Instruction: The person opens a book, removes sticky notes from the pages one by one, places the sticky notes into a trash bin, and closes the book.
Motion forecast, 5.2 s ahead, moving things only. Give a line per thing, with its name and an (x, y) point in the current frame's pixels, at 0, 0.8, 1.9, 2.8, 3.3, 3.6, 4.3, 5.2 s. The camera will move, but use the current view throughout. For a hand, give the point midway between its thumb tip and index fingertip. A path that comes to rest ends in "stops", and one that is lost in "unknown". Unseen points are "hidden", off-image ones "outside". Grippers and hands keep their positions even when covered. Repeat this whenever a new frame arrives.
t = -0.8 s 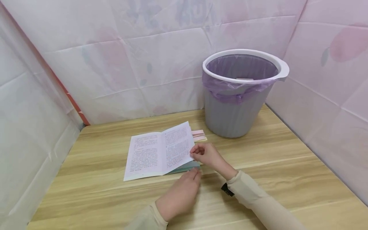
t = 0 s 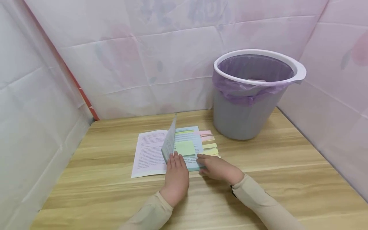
green square sticky note: (186, 148) (186, 148) (182, 148) (186, 143) (188, 140) (189, 138) (191, 128) (254, 65)
left hand: (188, 165) (174, 164) (179, 170) stops
right hand: (206, 172) (205, 169) (190, 152) (199, 145) (201, 142) (201, 140) (206, 131) (278, 58)

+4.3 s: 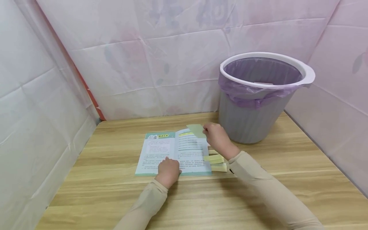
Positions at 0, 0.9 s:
green square sticky note: (197, 130) (262, 68)
right hand: (211, 133) (286, 60)

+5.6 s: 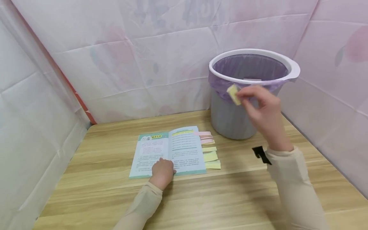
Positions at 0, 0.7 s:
yellow sticky strip: (234, 95) (253, 68)
right hand: (246, 97) (259, 68)

